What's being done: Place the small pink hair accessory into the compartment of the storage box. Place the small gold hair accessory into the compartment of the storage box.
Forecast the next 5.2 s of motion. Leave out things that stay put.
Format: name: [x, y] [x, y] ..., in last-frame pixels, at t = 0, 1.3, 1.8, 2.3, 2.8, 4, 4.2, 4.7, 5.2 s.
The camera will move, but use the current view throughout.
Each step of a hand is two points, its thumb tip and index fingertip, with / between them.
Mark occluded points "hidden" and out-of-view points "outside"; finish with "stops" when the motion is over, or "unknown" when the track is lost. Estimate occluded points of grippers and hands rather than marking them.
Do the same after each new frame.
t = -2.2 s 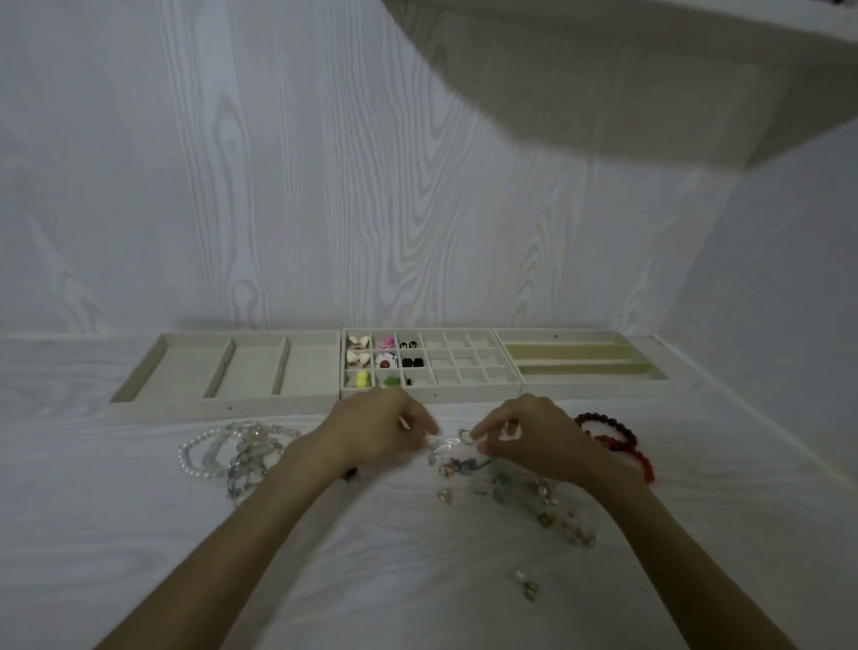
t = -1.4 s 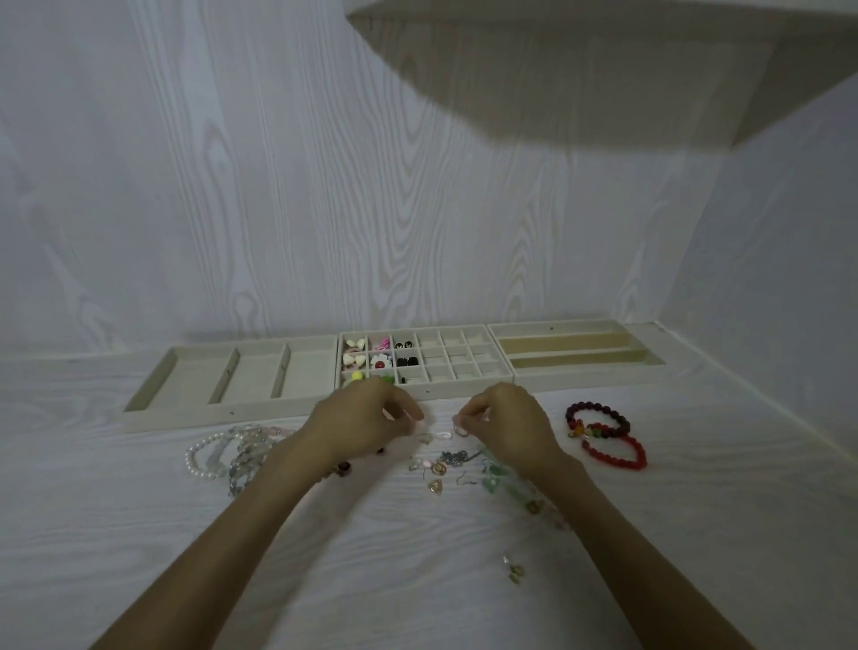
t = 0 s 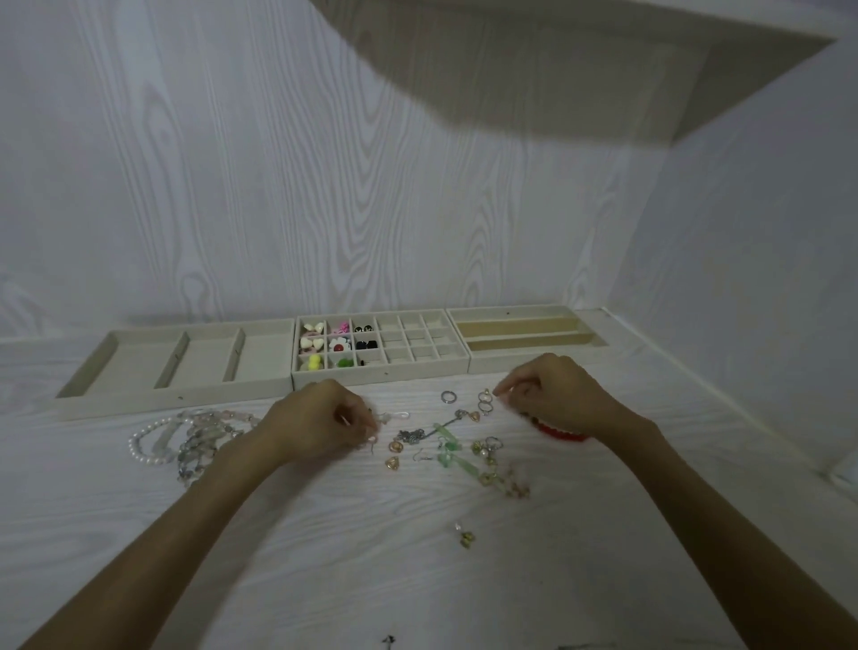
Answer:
small pinkish accessory with dark stone: hidden hidden hidden hidden hidden [384, 383] [379, 390] [360, 393] [351, 391]
pearl and gold earring: [464, 535] [464, 535] [464, 535] [428, 483] [413, 483] stops
silver ring: [493, 442] [522, 443] [527, 444] hidden hidden hidden hidden hidden hidden
left hand: [370, 438]/[379, 437] [424, 438]/[437, 423] [444, 507]/[464, 482] [422, 484]/[442, 487] [358, 433]/[382, 420] [368, 382]/[377, 399] [375, 377]/[383, 400] [355, 390]/[364, 401] [346, 372]/[360, 378]
right hand: [503, 393]/[492, 396] [518, 452]/[518, 446] [536, 442]/[527, 439] [507, 449]/[496, 436] [517, 422]/[511, 421] [381, 381]/[373, 389] [373, 385]/[366, 394] [367, 395]/[357, 385] [350, 411]/[350, 381]

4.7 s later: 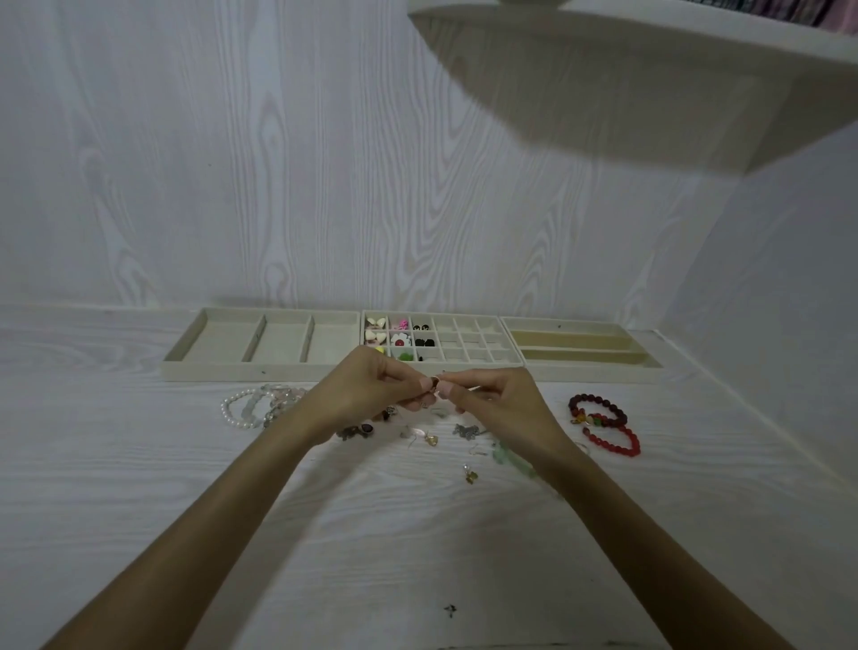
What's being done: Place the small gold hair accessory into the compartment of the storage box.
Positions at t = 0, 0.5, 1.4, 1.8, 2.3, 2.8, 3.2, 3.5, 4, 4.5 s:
small pinkish accessory with dark stone: [434, 383] [428, 380] [425, 359] [428, 338] [437, 319] [434, 329] [431, 331] [432, 342] [426, 359] [426, 359]
left hand: [431, 379]/[436, 391] [425, 362]/[435, 369] [427, 363]/[429, 355] [431, 329]/[434, 335] [439, 312]/[444, 320] [432, 320]/[438, 326] [431, 329]/[438, 330] [411, 322]/[417, 320] [408, 329]/[418, 326] [409, 330]/[420, 330]
right hand: [441, 385]/[432, 375] [427, 397]/[427, 371] [420, 356]/[417, 368] [438, 336]/[423, 351] [443, 316]/[443, 315] [436, 325]/[435, 333] [435, 330]/[435, 334] [433, 340]/[433, 344] [431, 355]/[436, 353] [429, 353]/[435, 351]

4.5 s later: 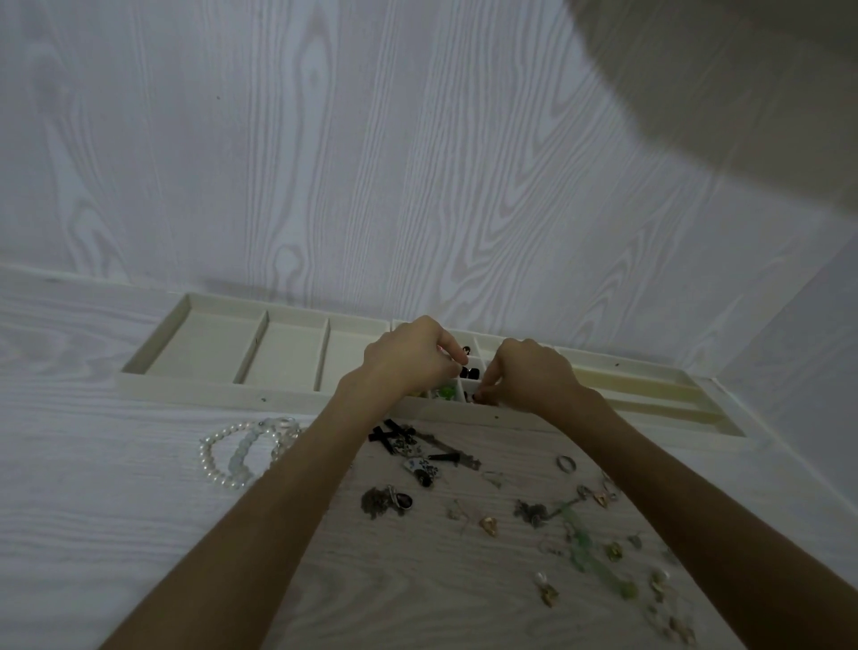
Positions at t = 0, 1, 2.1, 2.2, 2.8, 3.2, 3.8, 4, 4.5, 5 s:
small pinkish accessory with dark stone: [473, 398] [469, 396] hidden hidden [470, 397] [482, 371] [503, 326] [502, 326] [495, 361] [496, 369]
left hand: [460, 362]/[473, 362] [450, 365]/[471, 372] [463, 377]/[492, 385] [460, 375]/[489, 387] [462, 367]/[479, 368] [444, 337]/[461, 344] [503, 320]/[508, 330] [505, 328]/[509, 334] [496, 361]/[495, 365] [496, 362]/[492, 363]
right hand: [476, 390]/[481, 385] [468, 393]/[469, 386] [501, 369]/[466, 392] [500, 369]/[464, 388] [487, 375]/[469, 381] [482, 368]/[480, 375] [504, 328]/[487, 328] [506, 327]/[491, 332] [498, 346]/[494, 363] [492, 351]/[486, 381]

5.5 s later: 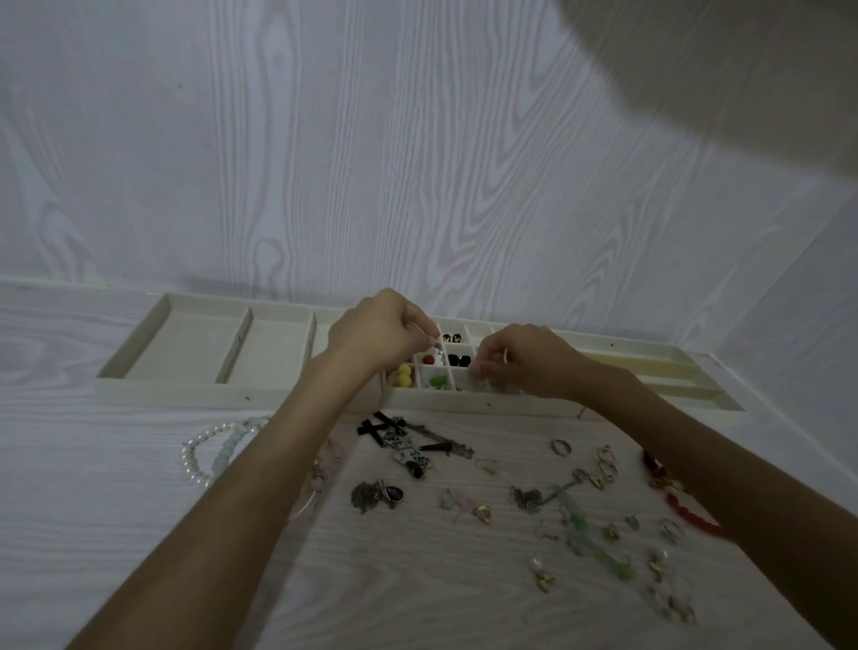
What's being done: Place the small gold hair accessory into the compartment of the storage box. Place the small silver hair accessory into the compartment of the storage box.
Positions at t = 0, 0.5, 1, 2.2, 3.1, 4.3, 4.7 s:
left hand: [437, 337]/[444, 335] [439, 336]/[445, 335] [441, 343]/[453, 345] [459, 362]/[475, 363] [454, 356]/[475, 362] [448, 352]/[470, 354] [446, 340]/[471, 342]
right hand: [469, 362]/[474, 373] [462, 362]/[473, 372] [462, 375]/[466, 373] [497, 355]/[458, 376] [505, 354]/[469, 378] [485, 357]/[466, 383] [525, 333]/[493, 364]

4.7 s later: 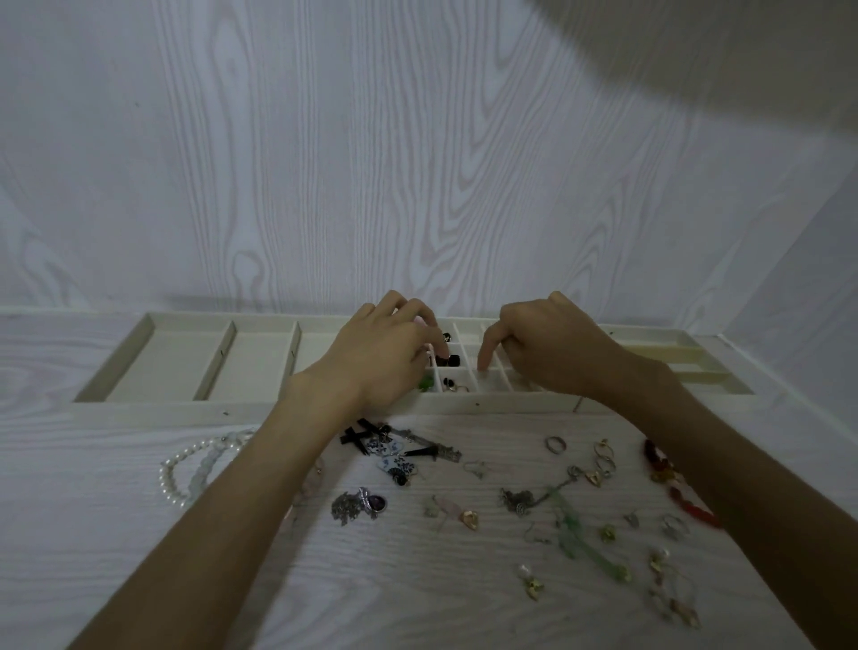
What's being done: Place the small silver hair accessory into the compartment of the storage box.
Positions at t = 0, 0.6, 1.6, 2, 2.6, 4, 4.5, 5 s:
small gold accessory: [468, 519] [466, 515] [512, 442] [516, 391] [501, 334] [467, 337] stops
left hand: [427, 341]/[455, 341] [417, 522]/[452, 492] [537, 452]/[527, 442] [514, 397]/[523, 384] [440, 316]/[447, 301] [371, 348]/[374, 313] [449, 437]/[472, 411] [543, 566]/[554, 539]
right hand: [507, 329]/[476, 362] [461, 525]/[456, 485] [521, 444]/[487, 455] [531, 390]/[518, 360] [507, 331]/[495, 322] [477, 324]/[471, 317] [556, 451]/[546, 437] [707, 509]/[654, 497]

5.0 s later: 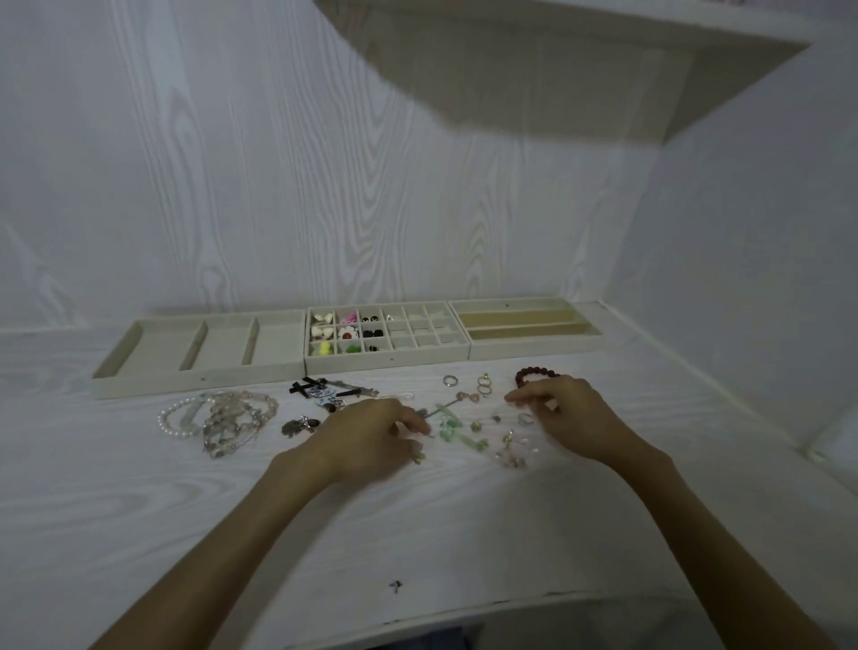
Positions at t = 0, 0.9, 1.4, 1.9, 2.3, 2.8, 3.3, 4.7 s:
small silver accessory: [477, 426] [461, 401] [450, 386] [421, 366] [391, 310] [388, 308] [387, 328] [387, 328]
left hand: [421, 443]/[433, 430] [472, 418]/[477, 414] [444, 384]/[446, 380] [420, 364]/[424, 356] [393, 313]/[392, 311] [351, 311]/[356, 298] [309, 337]/[305, 318] [402, 397]/[414, 386]
right hand: [537, 401]/[506, 400] [512, 404]/[486, 387] [463, 380]/[452, 381] [429, 368]/[420, 374] [398, 310]/[398, 299] [392, 307]/[391, 300] [392, 332]/[393, 323] [507, 417]/[496, 415]

